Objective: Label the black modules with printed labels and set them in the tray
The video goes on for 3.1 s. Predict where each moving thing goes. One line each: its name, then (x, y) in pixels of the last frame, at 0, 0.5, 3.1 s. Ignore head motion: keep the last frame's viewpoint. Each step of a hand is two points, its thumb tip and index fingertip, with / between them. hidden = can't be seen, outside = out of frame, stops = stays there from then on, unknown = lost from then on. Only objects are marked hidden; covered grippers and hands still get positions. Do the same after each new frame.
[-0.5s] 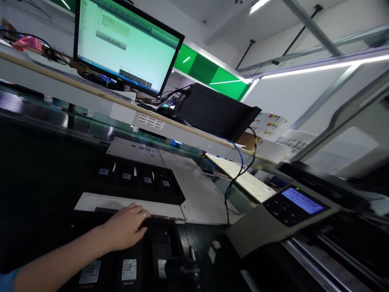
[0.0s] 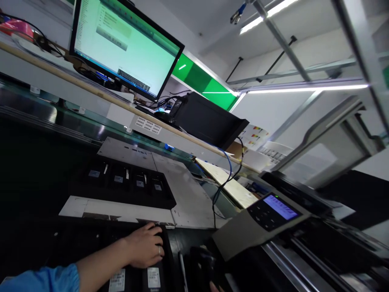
left hand: (162, 261)/(162, 256) (153, 256)/(161, 255) unknown

